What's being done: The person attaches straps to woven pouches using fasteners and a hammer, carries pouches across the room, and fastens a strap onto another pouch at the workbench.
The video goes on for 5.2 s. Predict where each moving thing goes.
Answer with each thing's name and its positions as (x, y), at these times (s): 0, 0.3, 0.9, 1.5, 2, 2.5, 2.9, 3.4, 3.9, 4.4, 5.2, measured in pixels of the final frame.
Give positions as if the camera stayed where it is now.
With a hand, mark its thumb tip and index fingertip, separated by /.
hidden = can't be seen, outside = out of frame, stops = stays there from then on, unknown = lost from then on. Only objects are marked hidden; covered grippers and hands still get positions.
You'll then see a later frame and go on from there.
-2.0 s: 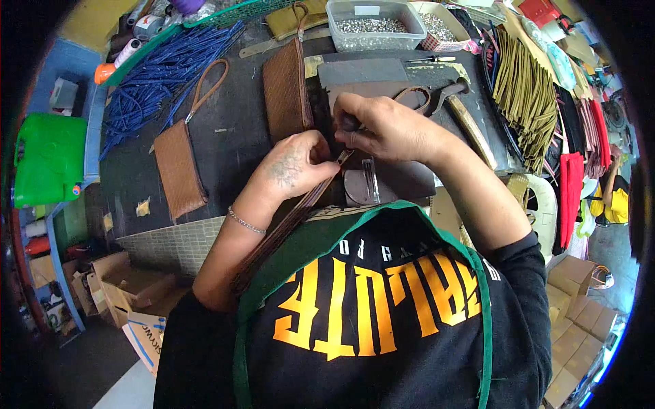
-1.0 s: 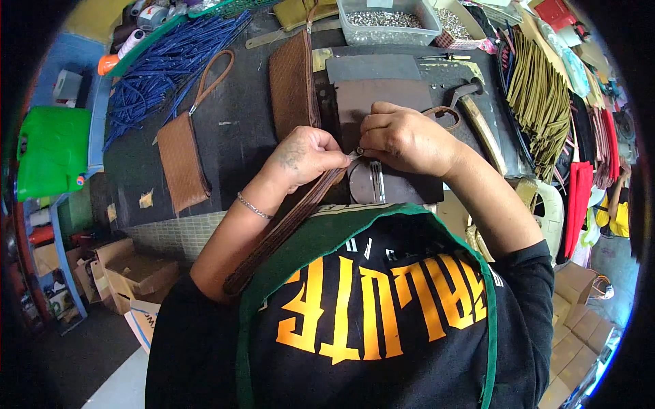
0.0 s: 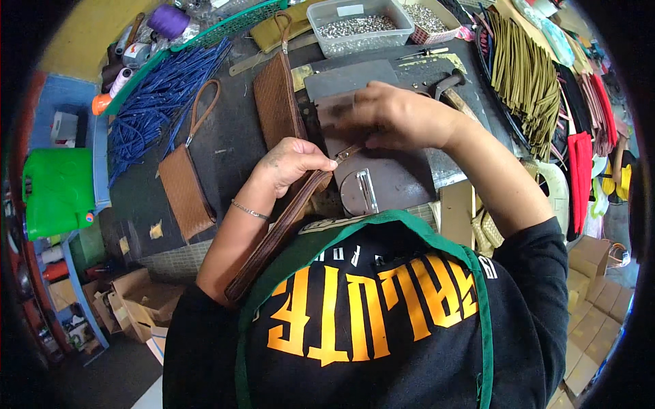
brown woven pouch with wrist strap: (276, 233) (276, 232) (234, 222) (250, 227) (233, 223) (249, 216) (245, 218) (270, 228) (274, 234) (276, 236) (277, 243)
metal rivet setter punch: (343, 112) (370, 107) hidden hidden hidden hidden hidden hidden (367, 129) (349, 151) (350, 158)
left hand: (334, 165)/(328, 167) (332, 163)/(329, 167) (319, 157)/(319, 166) (323, 154)/(334, 147) (313, 149)/(320, 165) (316, 157)/(311, 165) (317, 146)/(322, 160) (332, 156)/(325, 162) (334, 159)/(324, 164) (338, 159)/(329, 159) (338, 164)/(332, 152)
right hand: (373, 136)/(349, 129) (357, 104)/(349, 93) (373, 146)/(358, 133) (372, 149)/(363, 140) (362, 140)/(345, 132) (349, 148)/(338, 146) (347, 161)/(343, 151) (361, 153)/(353, 141) (360, 140)/(349, 115) (346, 162)/(333, 141) (347, 166)/(331, 146)

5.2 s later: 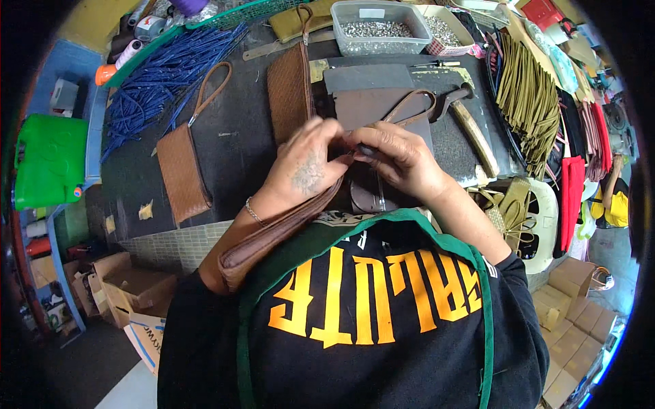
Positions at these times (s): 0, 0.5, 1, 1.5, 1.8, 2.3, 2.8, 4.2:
brown woven pouch with wrist strap: (278, 233) (277, 232) (280, 227) (280, 228) (281, 231) (276, 235) (266, 234) (242, 253)
wooden-handled hammer: (470, 130) (470, 130) (478, 112) (490, 130) (484, 118) (487, 127) stops
metal rivet setter punch: (365, 152) (364, 155) (361, 147) (362, 143) (366, 147) (384, 118) (449, 133) hidden
left hand: (348, 159)/(343, 146) (356, 161)/(359, 153) (366, 160)/(363, 150) (361, 156)/(361, 147) (368, 159)/(361, 150) (346, 164)/(334, 156) (334, 160)/(335, 175) (325, 165)/(314, 189)
right hand: (361, 160)/(349, 138) (364, 157)/(356, 129) (478, 121)/(487, 109) (473, 160)/(477, 109) (483, 136)/(489, 113) (381, 113)/(377, 97) (443, 128)/(450, 117) (359, 175)/(341, 164)

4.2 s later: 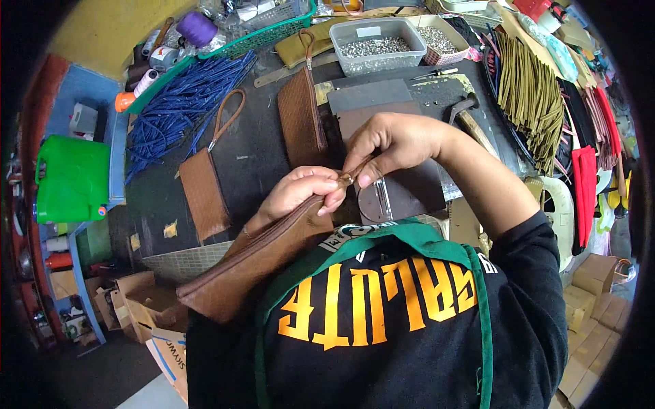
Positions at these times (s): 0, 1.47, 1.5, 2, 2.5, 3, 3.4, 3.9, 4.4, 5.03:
brown woven pouch with wrist strap: (259, 261) (250, 211) (249, 212) (252, 229) (277, 116) stops
brown woven pouch with wrist strap: (205, 194) (205, 194) (205, 194) (205, 194) (205, 194) (211, 196) (215, 207) (265, 195) (291, 203) (289, 216)
left hand: (332, 180)/(323, 203) (301, 163)/(308, 182) (299, 164)/(307, 182) (269, 136)/(278, 142) (228, 129)/(217, 124) (199, 174)/(188, 174) (185, 182)/(187, 164) (228, 170)/(245, 146) (271, 164)/(286, 142) (282, 169)/(296, 160)
right hand: (363, 187)/(347, 178) (323, 138)/(349, 152) (329, 142)/(351, 152) (311, 48)/(309, 22) (442, 113)/(447, 88) (442, 163)/(447, 146) (363, 224)/(366, 167) (369, 217)/(367, 163) (332, 192)/(320, 161) (397, 168)/(392, 158)

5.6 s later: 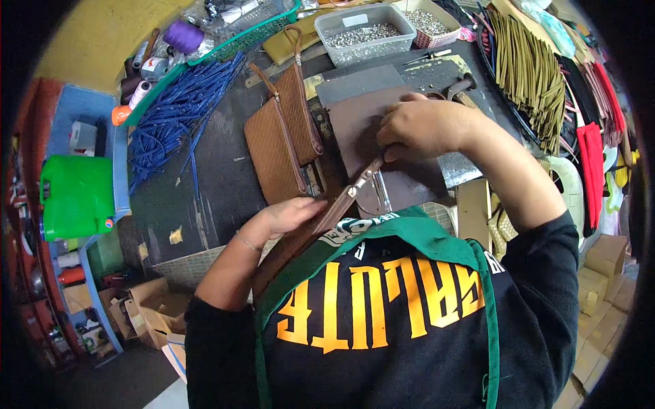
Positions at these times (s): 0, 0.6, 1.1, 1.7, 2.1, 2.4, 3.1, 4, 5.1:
brown woven pouch with wrist strap: (297, 243) (316, 195) (299, 165) (296, 154) (258, 141) (259, 175) (281, 220) (281, 237) (282, 234)
left hand: (316, 211)/(319, 212) (314, 214)/(309, 190) (272, 174)/(280, 168) (274, 163)/(296, 141) (299, 150)/(309, 121) (335, 171)/(324, 159) (355, 162)/(349, 138) (344, 176)/(338, 172) (346, 170)/(339, 165)
right hand: (391, 159)/(388, 148) (385, 143)/(382, 140) (383, 149)/(371, 142) (382, 147)/(366, 138) (381, 149)/(366, 140) (382, 150)/(363, 138) (385, 158)/(372, 149) (372, 172)/(361, 162) (378, 168)/(367, 160)

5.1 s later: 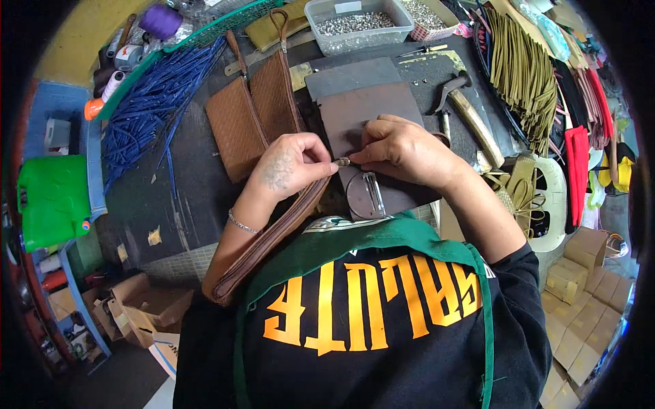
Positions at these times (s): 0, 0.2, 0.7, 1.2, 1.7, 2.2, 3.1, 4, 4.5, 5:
brown woven pouch with wrist strap: (271, 242) (267, 250) (265, 249) (265, 251) (266, 250) (272, 249) (270, 248) (277, 255) stops
metal rivet setter punch: (446, 128) (446, 128) (446, 128) (446, 128) (446, 128) (446, 128) (451, 151) (472, 109) (371, 141) (358, 152)
left hand: (334, 168)/(327, 163) (344, 171)/(343, 157) (328, 185)/(321, 174) (332, 178)/(324, 172) (336, 175)/(326, 170) (345, 170)/(341, 161) (343, 171)/(340, 165) (350, 171)/(345, 167) (348, 173)/(345, 165) (340, 178)/(336, 164)
right hand: (370, 168)/(359, 159) (371, 168)/(359, 159) (371, 171)/(355, 161) (371, 171)/(352, 166) (369, 175)/(357, 163) (371, 176)/(362, 163) (449, 147)/(445, 135) (458, 118)/(456, 100) (362, 159)/(361, 127) (355, 170)/(342, 137)

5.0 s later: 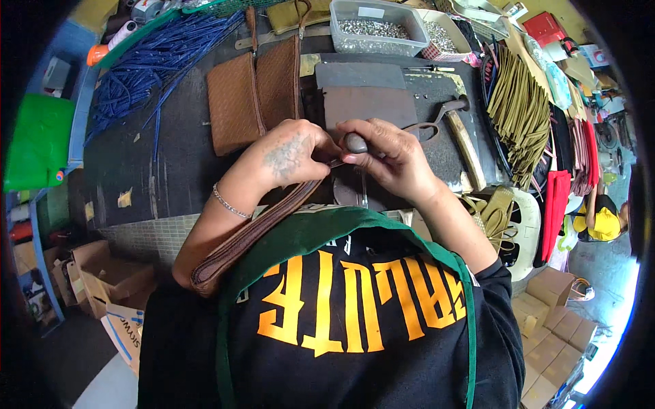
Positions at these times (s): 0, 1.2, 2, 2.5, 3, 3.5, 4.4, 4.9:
wooden-handled hammer: (465, 143) (465, 143) (483, 125) (436, 178) (434, 175) (577, 140) (468, 147) (468, 147)
metal rivet setter punch: (354, 144) (349, 163) (345, 154) (346, 155) (346, 153) (345, 152) (343, 160) (374, 124)
left hand: (329, 168)/(327, 154) (350, 175)/(347, 158) (346, 172)/(345, 159) (358, 176)/(339, 160) (350, 170)/(349, 150) (347, 175)/(330, 158) (340, 177)/(340, 160) (319, 175)/(317, 169)
right hand: (348, 162)/(343, 127) (349, 176)/(339, 142) (476, 138)/(485, 132) (444, 213)/(457, 164) (433, 213)/(445, 154) (517, 205)/(533, 135) (396, 161)/(408, 116) (375, 115)/(369, 101)

